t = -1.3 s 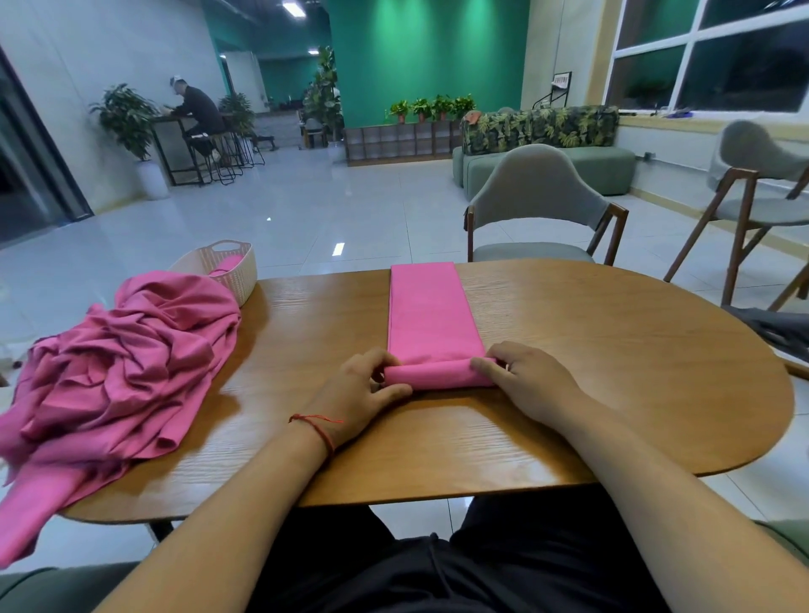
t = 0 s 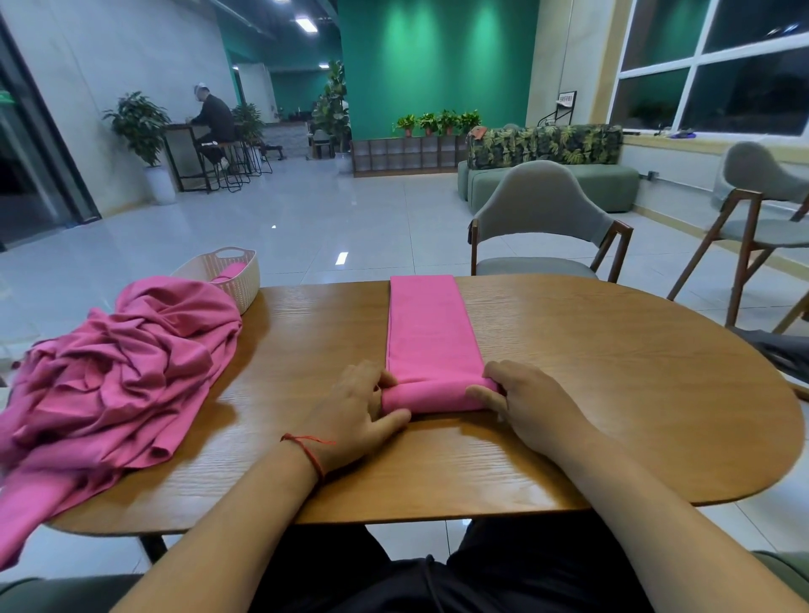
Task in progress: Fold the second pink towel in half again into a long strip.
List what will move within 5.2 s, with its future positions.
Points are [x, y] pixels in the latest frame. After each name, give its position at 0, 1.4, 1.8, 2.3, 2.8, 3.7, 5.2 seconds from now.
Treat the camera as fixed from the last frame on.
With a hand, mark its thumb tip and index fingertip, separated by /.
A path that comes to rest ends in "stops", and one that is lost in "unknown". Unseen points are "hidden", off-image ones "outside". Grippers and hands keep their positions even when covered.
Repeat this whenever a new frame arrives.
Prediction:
left hand: [404, 413]/[394, 387] [409, 420]/[402, 383] [410, 395]/[405, 379] [396, 372]/[392, 400] [414, 417]/[407, 389] [404, 380]/[400, 390] [408, 409]/[408, 382]
right hand: [470, 386]/[496, 397] [489, 368]/[506, 397] [491, 372]/[490, 379] [480, 381]/[495, 397] [487, 373]/[496, 396] [458, 397]/[481, 393] [463, 394]/[482, 382]

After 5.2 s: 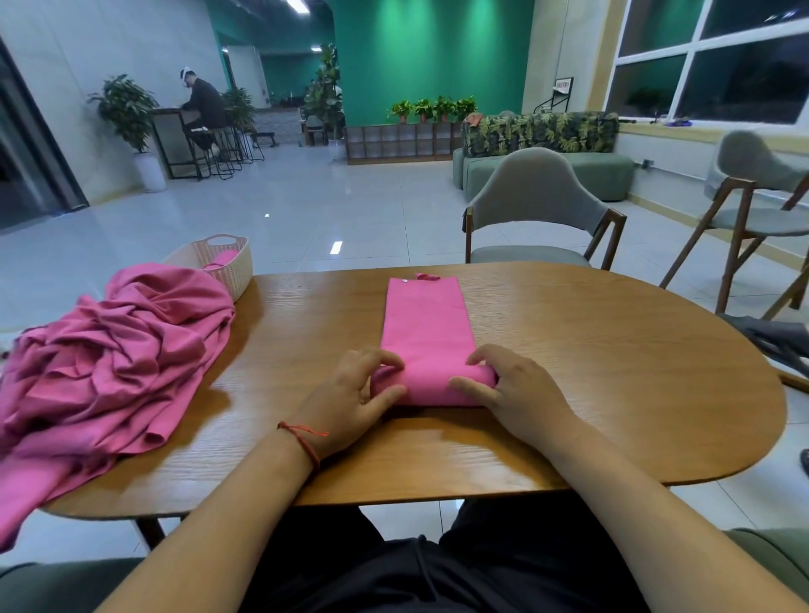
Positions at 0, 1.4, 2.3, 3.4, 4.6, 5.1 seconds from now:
pink towel: [429, 346] [425, 350] [428, 362] [427, 364] stops
left hand: [401, 393]/[401, 366] [406, 395]/[398, 357] [398, 373]/[390, 384] [415, 379]/[390, 386] [394, 357]/[389, 378] [406, 337]/[395, 368]
right hand: [455, 378]/[475, 367] [471, 344]/[477, 372] [465, 366]/[484, 383] [475, 352]/[485, 373] [441, 359]/[452, 377] [446, 358]/[450, 365]

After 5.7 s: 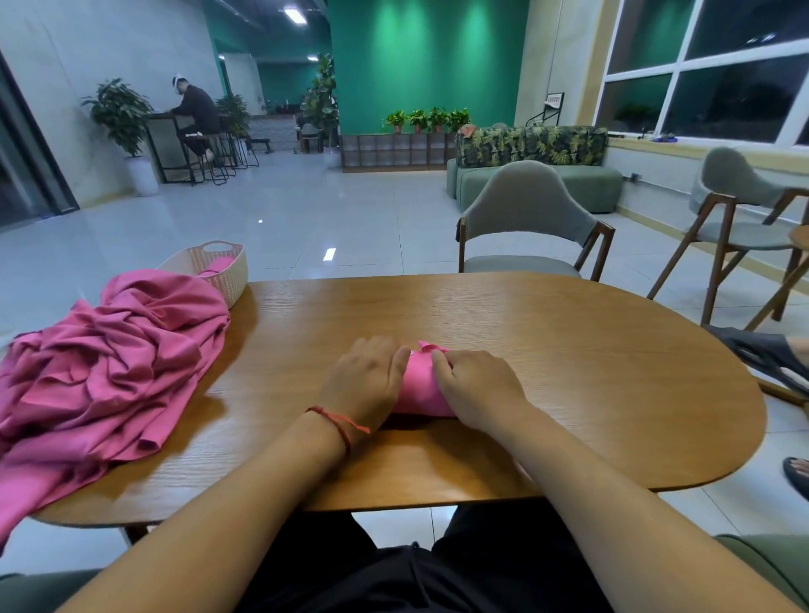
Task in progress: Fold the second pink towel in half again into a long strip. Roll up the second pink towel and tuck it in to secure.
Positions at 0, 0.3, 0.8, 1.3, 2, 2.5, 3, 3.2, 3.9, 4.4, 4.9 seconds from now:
pink towel: [421, 383] [421, 382] [416, 383] [427, 387] [426, 384] [445, 366] [445, 363] [440, 356] [414, 326] [403, 320] [411, 324]
left hand: [402, 347]/[395, 365] [393, 351]/[396, 360] [401, 334]/[395, 368] [408, 344]/[404, 362] [424, 335]/[406, 363] [434, 401]/[433, 354] [423, 389]/[444, 323] [423, 389]/[441, 318] [415, 362]/[404, 299] [398, 357]/[389, 294] [416, 359]/[399, 298]
right hand: [439, 349]/[443, 381] [449, 348]/[450, 376] [427, 383]/[441, 371] [426, 345]/[446, 384] [426, 413]/[446, 372] [445, 395]/[448, 341] [445, 351]/[452, 332] [445, 355]/[451, 324] [423, 360]/[431, 349] [436, 347]/[440, 359] [429, 355]/[426, 349]

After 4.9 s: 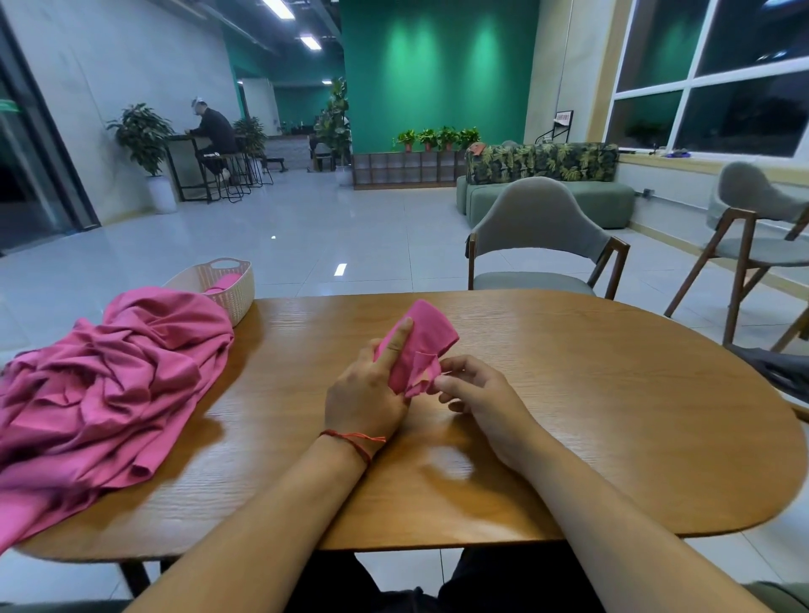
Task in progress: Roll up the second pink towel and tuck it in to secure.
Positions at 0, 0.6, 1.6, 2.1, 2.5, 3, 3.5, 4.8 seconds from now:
pink towel: [417, 346] [384, 333] [451, 361] [452, 364] [438, 362] [433, 385] [435, 392] [387, 386]
left hand: [422, 383]/[405, 318] [376, 370]/[366, 307] [429, 392]/[432, 332] [446, 403]/[435, 338] [418, 403]/[413, 357] [428, 408]/[421, 364] [426, 410]/[424, 377] [380, 392]/[377, 367]
right hand: [436, 379]/[432, 372] [489, 346]/[501, 364] [446, 359]/[445, 358] [443, 382]/[438, 380] [478, 380]/[456, 347] [455, 383]/[453, 367] [464, 376]/[464, 375] [473, 382]/[474, 367]

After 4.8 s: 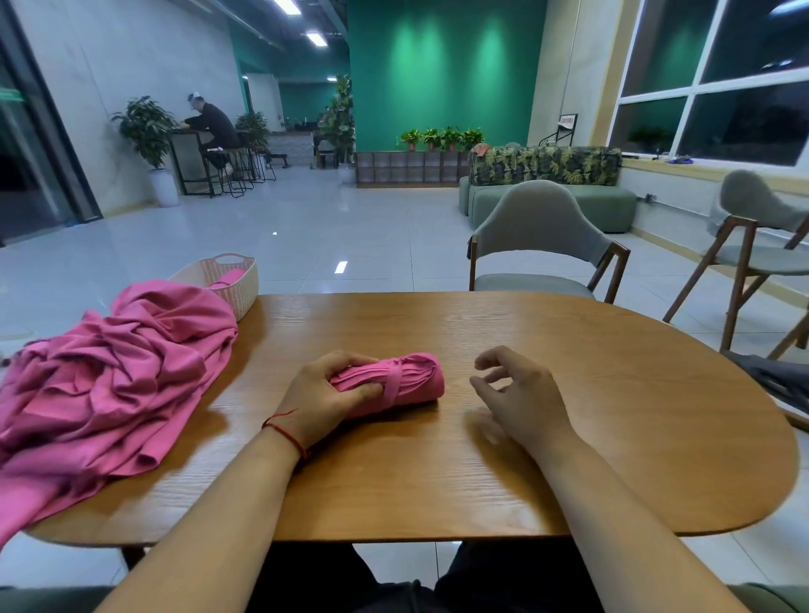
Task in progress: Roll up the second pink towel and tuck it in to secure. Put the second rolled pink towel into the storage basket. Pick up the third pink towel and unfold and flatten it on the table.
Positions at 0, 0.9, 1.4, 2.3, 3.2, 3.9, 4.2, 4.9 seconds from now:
pink towel: [389, 383] [387, 379] [315, 347] [197, 207] [186, 276] stops
pink towel: [128, 374] [128, 374] [128, 374] [128, 374] [135, 371] [114, 367] [119, 333] [358, 400]
left hand: [382, 389]/[380, 364] [357, 362]/[351, 362] [254, 301]/[267, 310] [194, 220]/[168, 215] [139, 280]/[136, 281] [77, 349]/[78, 335] [88, 272]/[94, 263] [325, 278]/[325, 270]
right hand: [473, 381]/[474, 367] [421, 370]/[432, 355] [349, 326]/[360, 302] [213, 206]/[236, 198] [186, 293]/[177, 278] [170, 306]/[150, 304] [232, 273]/[209, 269] [448, 287]/[419, 273]

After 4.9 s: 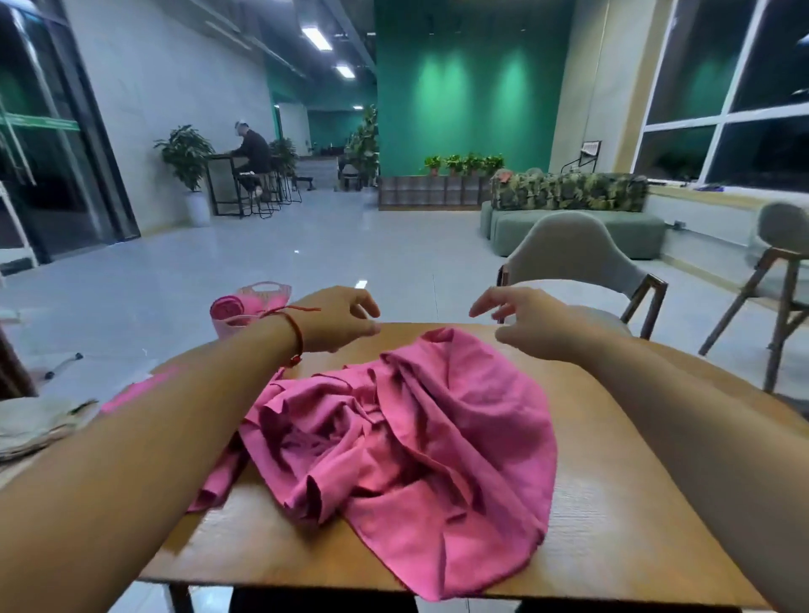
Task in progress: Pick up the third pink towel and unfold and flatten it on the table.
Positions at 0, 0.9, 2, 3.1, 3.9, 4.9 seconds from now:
pink towel: [411, 442] [439, 409] [418, 420] [445, 431] [456, 470] [462, 379]
left hand: [381, 319]/[379, 310] [325, 368]/[338, 358] [316, 421]/[312, 410] [374, 454]/[359, 442] [444, 384]/[429, 379] [453, 269]/[431, 260]
right hand: [502, 332]/[473, 317] [612, 368]/[582, 362] [427, 343]/[426, 346] [500, 371]/[480, 365] [488, 369]/[498, 324] [510, 287]/[523, 275]

